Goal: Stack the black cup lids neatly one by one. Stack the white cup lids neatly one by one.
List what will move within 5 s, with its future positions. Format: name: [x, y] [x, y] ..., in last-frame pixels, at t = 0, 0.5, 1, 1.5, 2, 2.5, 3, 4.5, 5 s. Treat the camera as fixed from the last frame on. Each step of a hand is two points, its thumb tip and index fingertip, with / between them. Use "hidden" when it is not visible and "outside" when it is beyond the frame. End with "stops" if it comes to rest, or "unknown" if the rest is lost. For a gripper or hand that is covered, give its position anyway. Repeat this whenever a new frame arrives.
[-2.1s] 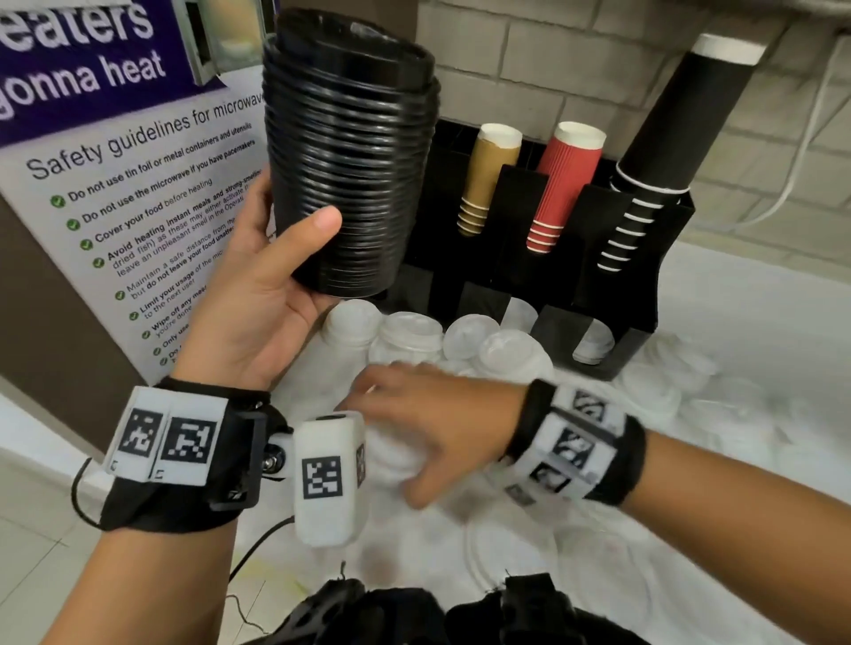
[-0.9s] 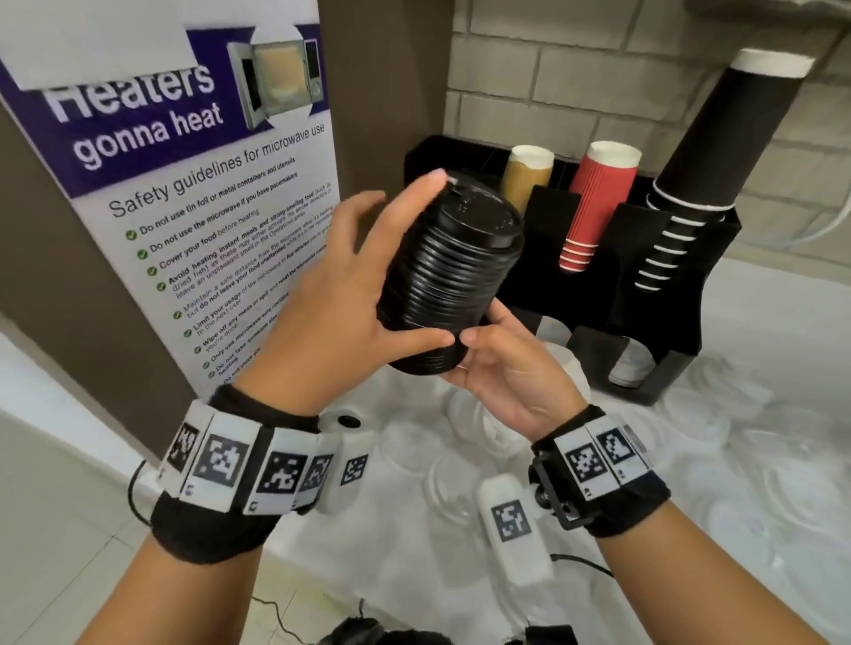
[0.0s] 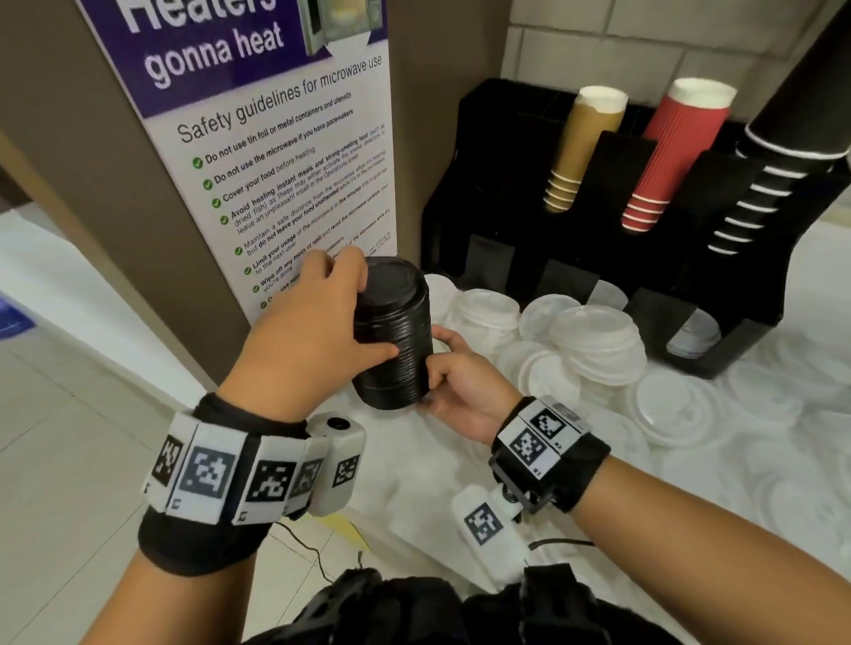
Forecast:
stack of black cup lids: [392, 332] [385, 356] [388, 371] [382, 371] [356, 343] stops
stack of white cup lids: [608, 295] [608, 295] [608, 295] [608, 295] [612, 281] [616, 270] [618, 261] [445, 218] [479, 242]
white cup lid: hidden hidden hidden hidden [478, 375] [478, 375] [478, 375] [448, 375] [539, 246]
left hand: [395, 349]/[361, 292] [381, 356]/[356, 320] [403, 348]/[405, 321] [419, 344]/[418, 320] [568, 257]/[570, 240] [526, 261]/[525, 240] [539, 266]/[539, 238] [427, 185]/[456, 168] [481, 200]/[500, 173]
right hand: [430, 389]/[415, 333] [410, 397]/[398, 340] [407, 397]/[409, 348] [399, 389]/[408, 338] [600, 218]/[602, 225] unknown

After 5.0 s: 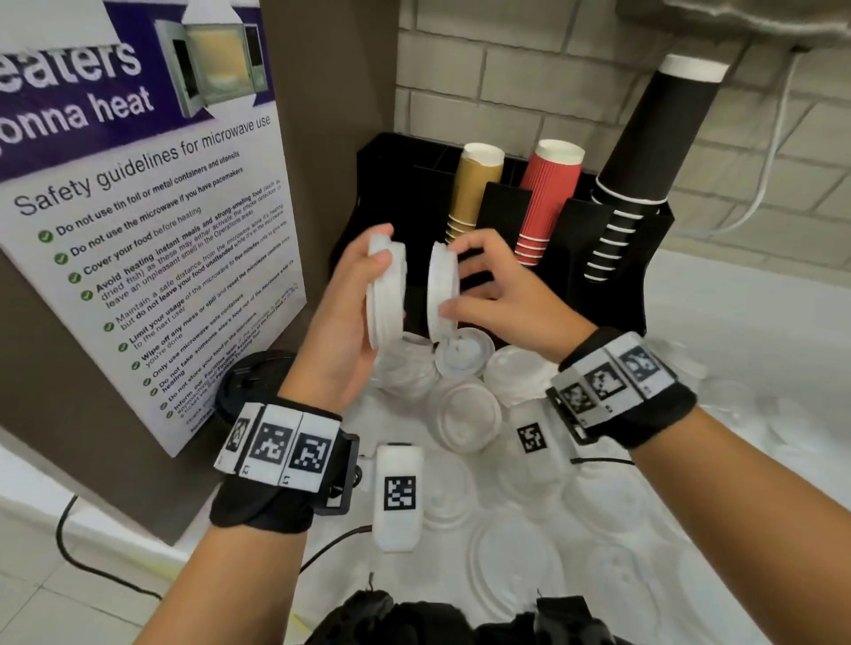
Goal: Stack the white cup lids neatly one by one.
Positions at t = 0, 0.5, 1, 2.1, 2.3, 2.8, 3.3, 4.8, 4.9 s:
stack of white cup lids: [386, 293] [442, 321] [421, 335] [479, 364] [467, 361] [448, 353] [472, 345] [340, 265] [335, 266]
white cup lid: [443, 291] [455, 321] hidden hidden hidden hidden hidden hidden hidden
white cup lid: [515, 561] [515, 561] [515, 581] [493, 361] hidden hidden hidden hidden hidden
white cup lid: [614, 588] [614, 588] [614, 588] [614, 588] [614, 588] [616, 603] [565, 417] hidden hidden
left hand: [382, 253]/[399, 225] [434, 278]/[447, 257] [407, 284]/[415, 275] [472, 314]/[484, 296] [468, 331]/[467, 303] [441, 317]/[446, 299] [486, 316]/[477, 290] [330, 231]/[346, 228] [332, 232]/[342, 226]
right hand: [436, 308]/[447, 255] [450, 358]/[450, 272] [555, 612]/[463, 545] [489, 409]/[488, 307] [505, 435]/[517, 335] outside/[565, 545] [575, 468]/[567, 377] [385, 364]/[410, 340] [387, 357]/[403, 339]

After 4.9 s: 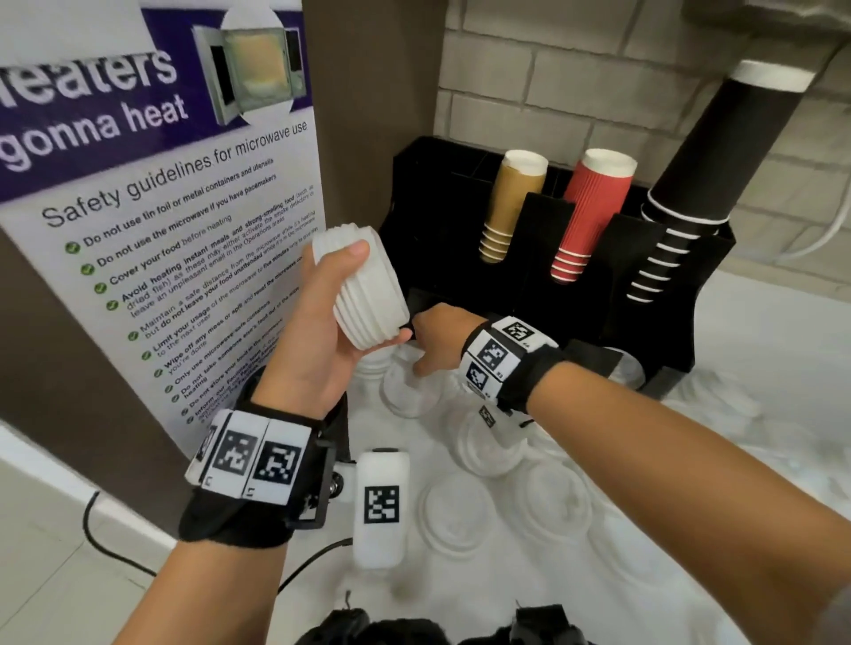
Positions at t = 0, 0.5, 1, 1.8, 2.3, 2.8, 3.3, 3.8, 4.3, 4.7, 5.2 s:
stack of white cup lids: [362, 286] [378, 289] [407, 309] [349, 277] [342, 280] [330, 278] [334, 279] [336, 283] [377, 304] [414, 316] [362, 294]
white cup lid: [383, 359] [427, 289] [435, 309] hidden hidden hidden hidden hidden hidden hidden hidden
white cup lid: hidden hidden hidden [364, 352] [359, 359] [353, 356] [360, 356] [358, 354] [436, 271] [443, 313] hidden
left hand: [362, 247]/[374, 237] [391, 252]/[384, 241] [422, 280]/[410, 259] [358, 239]/[348, 224] [351, 246]/[346, 226] [339, 242]/[333, 222] [342, 248]/[334, 226] [343, 249]/[337, 229] [393, 273]/[382, 248] [425, 289]/[417, 261] [367, 264]/[359, 235]
right hand: [411, 368]/[429, 351] [428, 277]/[454, 288] [435, 307]/[430, 258] [359, 369]/[355, 325] [371, 377]/[371, 322] [359, 374]/[350, 318] [375, 375]/[358, 330] [364, 363]/[351, 310] [434, 283]/[432, 221] [439, 340]/[429, 257] [399, 392]/[400, 341]

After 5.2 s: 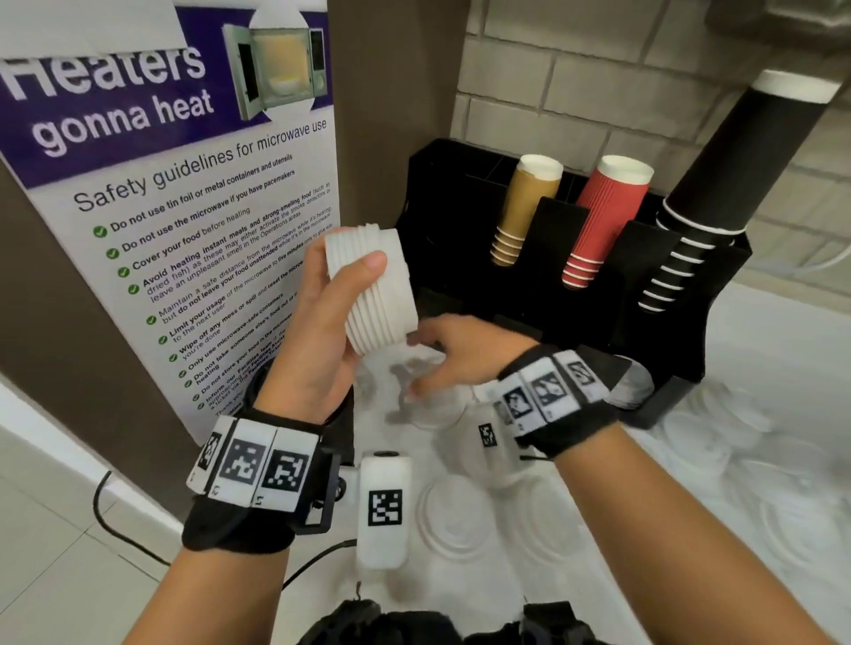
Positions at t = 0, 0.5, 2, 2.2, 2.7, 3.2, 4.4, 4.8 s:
stack of white cup lids: [372, 289] [366, 285] [369, 286] [369, 286] [398, 301] [428, 311] [409, 303] [392, 295]
white cup lid: [433, 403] [433, 403] [414, 396] [422, 394] [458, 281] [462, 306] hidden hidden
small white cup lid: hidden hidden hidden hidden hidden hidden [474, 416] [486, 379]
left hand: [378, 259]/[372, 232] [370, 253]/[365, 225] [372, 259]/[369, 227] [372, 254]/[367, 229] [409, 279]/[399, 247] [439, 293]/[426, 258] [416, 282]/[405, 248] [397, 274]/[391, 237]
right hand: [404, 389]/[408, 339] [413, 378]/[418, 326] [399, 419]/[379, 344] [404, 413]/[389, 350] [463, 285]/[454, 236] [450, 330]/[449, 258] [477, 400]/[456, 384] [483, 399]/[474, 354]

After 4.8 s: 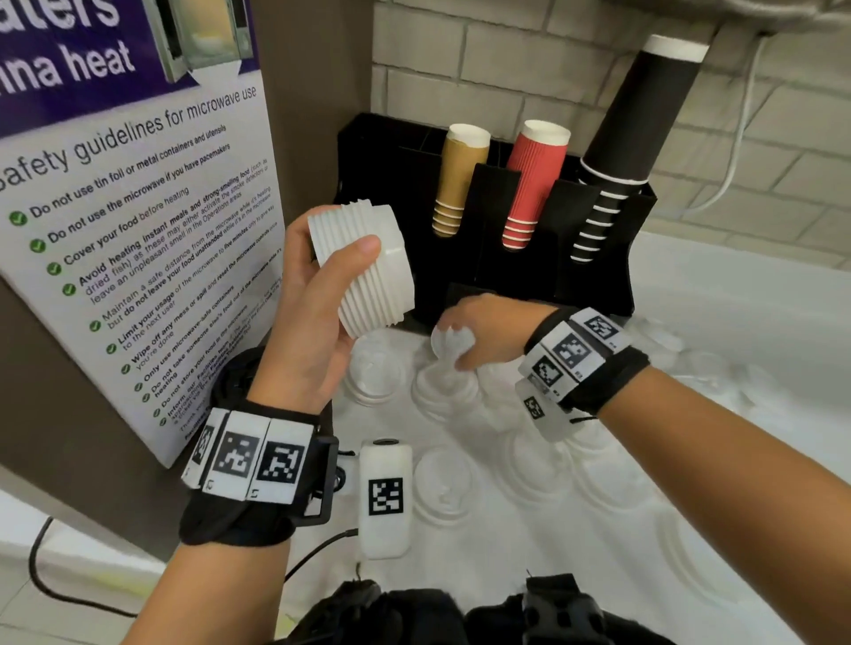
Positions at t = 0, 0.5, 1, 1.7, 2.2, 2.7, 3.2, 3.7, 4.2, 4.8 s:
stack of white cup lids: [363, 267] [354, 266] [363, 274] [452, 321] [474, 329] [427, 314] [422, 296] [437, 309] [464, 320] [507, 348]
small white cup lid: [452, 346] [418, 360] [378, 416] hidden hidden hidden hidden hidden hidden hidden
white cup lid: [448, 392] [448, 392] [439, 387] [493, 323] [507, 330] hidden hidden hidden hidden hidden
white cup lid: [535, 463] [535, 463] [535, 463] [535, 463] [535, 463] [535, 463] [499, 428] hidden hidden hidden
white cup lid: hidden hidden hidden hidden hidden hidden [545, 482] [529, 467] [586, 334] [537, 340]
left hand: [368, 243]/[351, 209] [356, 239]/[346, 203] [367, 252]/[357, 215] [462, 304]/[455, 265] [484, 308]/[475, 274] [390, 289]/[436, 279] [377, 274]/[428, 256] [393, 277]/[444, 276] [429, 285]/[463, 287] [491, 311]/[494, 307]
right hand: [453, 365]/[435, 324] [437, 391]/[407, 324] [461, 413]/[427, 353] [494, 364]/[486, 271] [503, 366]/[506, 276] [525, 483]/[492, 409] [498, 471]/[456, 398] [544, 509]/[492, 431] [559, 365]/[577, 288] [528, 373]/[535, 290]

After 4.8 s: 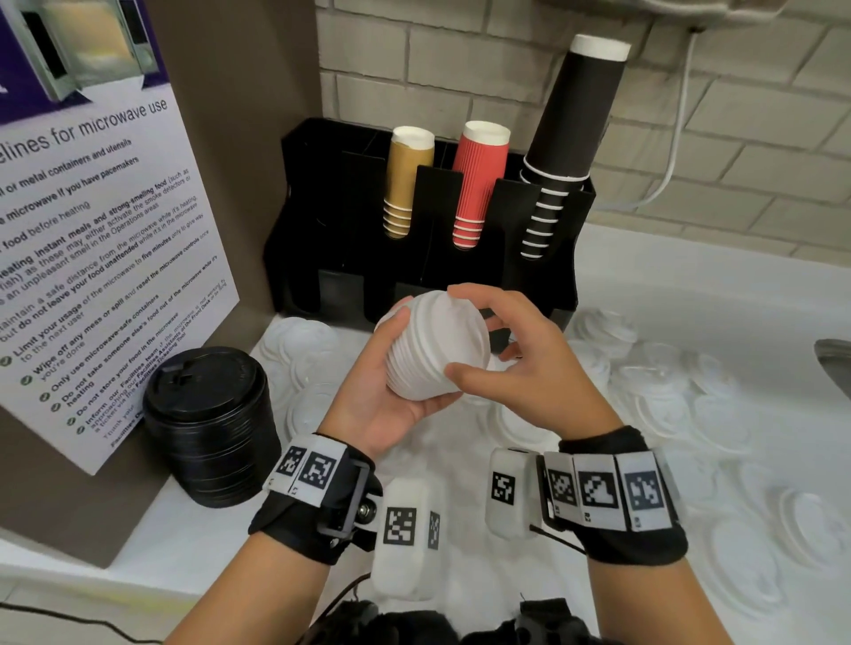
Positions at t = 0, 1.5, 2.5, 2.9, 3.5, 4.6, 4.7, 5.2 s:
stack of white cup lids: [433, 346] [342, 311] [440, 349] [454, 351] [438, 343] [407, 319] [400, 314] [382, 300]
white cup lid: hidden [458, 369] [455, 340] [464, 338] hidden hidden hidden hidden
small white cup lid: hidden hidden [525, 415] [525, 415] [518, 410] [459, 438] [459, 438] [456, 428]
left hand: [412, 311]/[431, 306] [291, 293]/[343, 282] [411, 320]/[440, 319] [420, 321]/[453, 316] [397, 320]/[439, 321] [374, 306]/[400, 300] [369, 302]/[395, 297] [346, 290]/[374, 282]
right hand: [449, 370]/[453, 289] [448, 385]/[428, 331] [445, 364]/[451, 289] [479, 327]/[489, 274] [509, 454]/[511, 376] [565, 373]/[544, 353] [560, 376]/[551, 344] [460, 467]/[432, 403]

